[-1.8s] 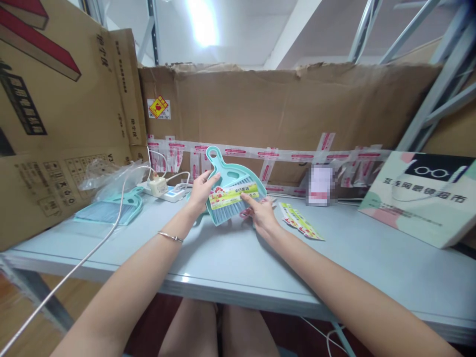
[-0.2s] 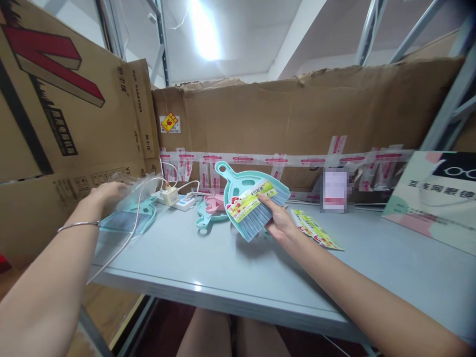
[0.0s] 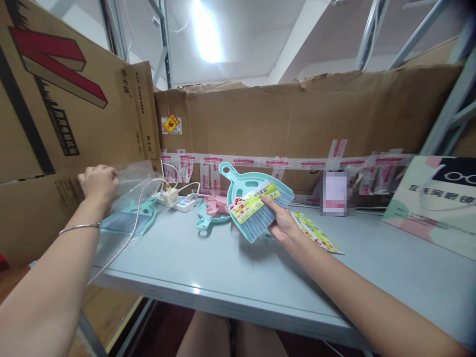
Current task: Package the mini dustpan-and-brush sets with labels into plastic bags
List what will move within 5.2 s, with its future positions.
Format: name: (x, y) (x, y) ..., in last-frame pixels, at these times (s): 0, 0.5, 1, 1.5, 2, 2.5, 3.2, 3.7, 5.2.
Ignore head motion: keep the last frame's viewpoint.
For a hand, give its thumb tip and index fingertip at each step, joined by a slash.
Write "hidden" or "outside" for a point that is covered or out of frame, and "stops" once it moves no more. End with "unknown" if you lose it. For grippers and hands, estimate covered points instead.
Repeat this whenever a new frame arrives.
teal dustpan and brush set: (255, 202) (261, 197) (276, 190) (274, 192) (271, 194) (261, 205) (259, 202) (254, 208) (232, 199)
yellow-green label card: (254, 202) (261, 197) (276, 189) (274, 191) (272, 194) (263, 204) (260, 201) (259, 202) (232, 196)
clear plastic bag: (134, 181) (149, 180) (200, 188) (207, 208) (202, 213) (225, 195) (234, 173) (236, 187) (227, 186)
left hand: (124, 177)/(120, 180) (140, 181)/(137, 183) (179, 188)/(181, 195) (192, 209)/(196, 196) (208, 204)/(211, 207) (223, 193)/(215, 198) (230, 194)/(238, 187) (249, 205)/(253, 207) (222, 204)/(223, 201)
right hand: (261, 195)/(265, 191) (266, 193)/(269, 189) (281, 186)/(281, 183) (279, 188)/(279, 184) (276, 190)/(274, 186) (268, 197)/(268, 191) (265, 198)/(265, 194) (256, 203)/(260, 199) (256, 212)/(255, 217)

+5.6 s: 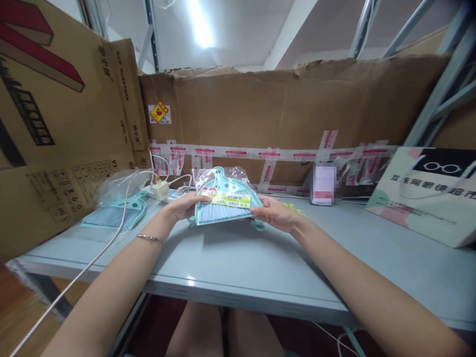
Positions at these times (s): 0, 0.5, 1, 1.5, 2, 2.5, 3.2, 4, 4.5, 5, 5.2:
teal dustpan and brush set: (225, 198) (233, 187) (233, 188) (235, 190) (231, 191) (234, 189) (234, 187) (235, 187) (237, 181) (237, 180) (235, 187)
yellow-green label card: (225, 198) (231, 187) (233, 189) (235, 189) (233, 189) (236, 188) (234, 187) (232, 185) (236, 182) (237, 190) (235, 198)
clear plastic bag: (222, 184) (230, 192) (232, 194) (233, 196) (231, 199) (231, 197) (232, 196) (233, 194) (236, 188) (235, 179) (235, 185)
left hand: (213, 199)/(215, 199) (217, 198)/(217, 195) (219, 197)/(217, 196) (221, 195)/(218, 196) (217, 190)/(213, 197) unknown
right hand: (249, 210)/(243, 199) (250, 195)/(250, 202) (243, 203)/(246, 197) (250, 197)/(249, 197) (247, 196)/(246, 198) (244, 202)/(244, 202) (259, 194)/(253, 198) (249, 202)/(248, 195) (256, 195)/(257, 194) (255, 190)/(273, 169) (248, 198)/(251, 191)

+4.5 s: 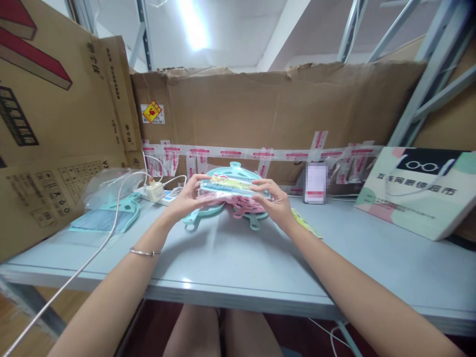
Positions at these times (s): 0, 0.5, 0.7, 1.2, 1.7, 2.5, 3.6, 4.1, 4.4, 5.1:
teal dustpan and brush set: (233, 181) (233, 180) (231, 187) (230, 188) (282, 185) (248, 208) (373, 227) (379, 232) stops
yellow-green label card: (231, 182) (233, 190) (231, 198) (231, 200) (284, 196) (250, 225) (374, 233) (382, 237) stops
clear plastic bag: (232, 188) (231, 179) (231, 185) (230, 187) (281, 183) (248, 208) (375, 228) (382, 236) stops
pink dustpan: (220, 199) (220, 199) (220, 199) (220, 199) (220, 199) (220, 199) (217, 197) (212, 182) (216, 211) (225, 213)
left hand: (216, 199)/(213, 181) (215, 188)/(202, 178) (215, 194)/(209, 186) (214, 197)/(207, 189) (209, 186)/(204, 184) (229, 223)/(228, 199) (231, 208)/(234, 201) (204, 172)/(191, 167) (203, 167)/(209, 167) (220, 197)/(224, 195)
right hand: (252, 195)/(253, 194) (251, 190)/(268, 169) (244, 198)/(247, 191) (245, 201)/(251, 192) (300, 197)/(306, 189) (267, 220)/(272, 211) (397, 235)/(417, 235) (306, 188)/(305, 179) (241, 195)/(238, 188) (266, 198)/(262, 194)

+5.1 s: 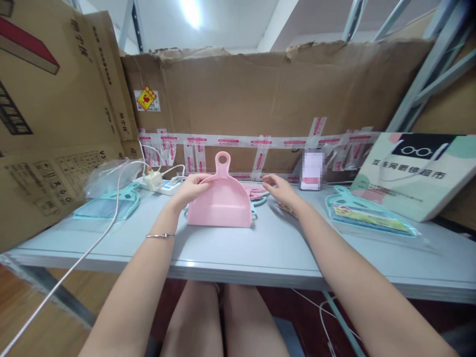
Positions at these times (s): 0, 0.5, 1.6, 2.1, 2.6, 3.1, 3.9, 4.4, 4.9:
pink dustpan: (220, 198) (219, 195) (224, 195) (224, 195) (221, 195) (225, 195) (229, 194) (231, 195) (227, 194)
pink brush with white bristles: (255, 191) (254, 193) (214, 198) (214, 198) (213, 200) (219, 200) (225, 201) (229, 198) (223, 196)
left hand: (215, 184)/(220, 182) (211, 183)/(219, 179) (229, 189)/(230, 178) (228, 184)/(229, 182) (226, 185)/(226, 182) unknown
right hand: (261, 185)/(258, 181) (266, 195)/(261, 195) (234, 189)/(234, 191) (235, 185)/(235, 188) (232, 187)/(237, 191) (231, 184)/(226, 182) (236, 183)/(231, 181) (286, 183)/(289, 184) (289, 198)/(297, 194)

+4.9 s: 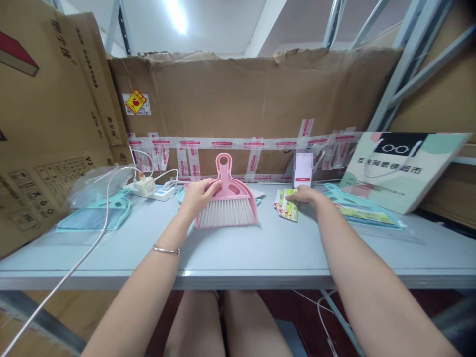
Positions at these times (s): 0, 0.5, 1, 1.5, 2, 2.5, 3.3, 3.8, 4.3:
pink dustpan: (226, 197) (220, 196) (220, 200) (220, 199) (220, 195) (219, 195) (220, 192) (232, 180) (230, 183)
pink brush with white bristles: (225, 199) (217, 199) (219, 202) (219, 201) (219, 197) (219, 197) (220, 194) (232, 182) (230, 185)
yellow-green label card: (289, 203) (223, 216) (220, 210) (220, 208) (220, 202) (220, 199) (221, 196) (234, 184) (233, 186)
clear plastic bag: hidden hidden hidden hidden hidden hidden (99, 170) (181, 197) (187, 199)
left hand: (221, 183)/(218, 194) (216, 181)/(209, 195) (223, 190)/(212, 194) (222, 202)/(211, 190) (218, 196)/(209, 183) (217, 192)/(208, 183) (84, 156)/(83, 154) (182, 212)/(187, 215) (183, 201)/(184, 201)
right hand: (285, 198)/(293, 194) (234, 196)/(241, 193) (232, 200)/(241, 203) (236, 200)/(242, 203) (233, 191)/(233, 194) (232, 195)/(230, 193) (234, 193)/(232, 191) (246, 183)/(244, 179) (245, 185)/(243, 182)

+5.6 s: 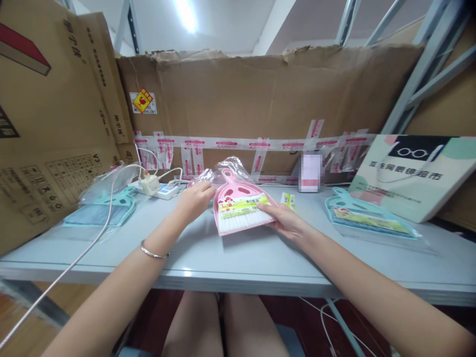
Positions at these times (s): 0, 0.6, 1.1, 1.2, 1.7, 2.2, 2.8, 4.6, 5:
pink dustpan: (241, 202) (243, 195) (242, 194) (240, 197) (233, 205) (231, 203) (227, 202) (229, 205) (229, 205)
pink brush with white bristles: (241, 203) (243, 197) (242, 196) (240, 199) (233, 207) (231, 205) stops
yellow-green label card: (243, 205) (246, 198) (245, 197) (242, 199) (236, 206) (234, 205) (231, 208) hidden (300, 319)
clear plastic bag: (225, 174) (231, 173) (231, 173) (229, 176) (226, 185) (224, 187) (222, 190) (232, 203) (231, 203)
left hand: (209, 193)/(212, 197) (222, 199)/(225, 200) (199, 174)/(201, 177) (212, 183)/(217, 188) (226, 212)/(227, 206) (223, 214)/(223, 206) (220, 207)/(221, 202) (222, 212)/(220, 205) (210, 211)/(209, 195)
right hand: (256, 205)/(254, 202) (258, 199)/(259, 193) (258, 198)/(258, 192) (257, 199)/(257, 193) (249, 206)/(248, 202) (254, 201)/(261, 212) (254, 206)/(254, 207) unknown

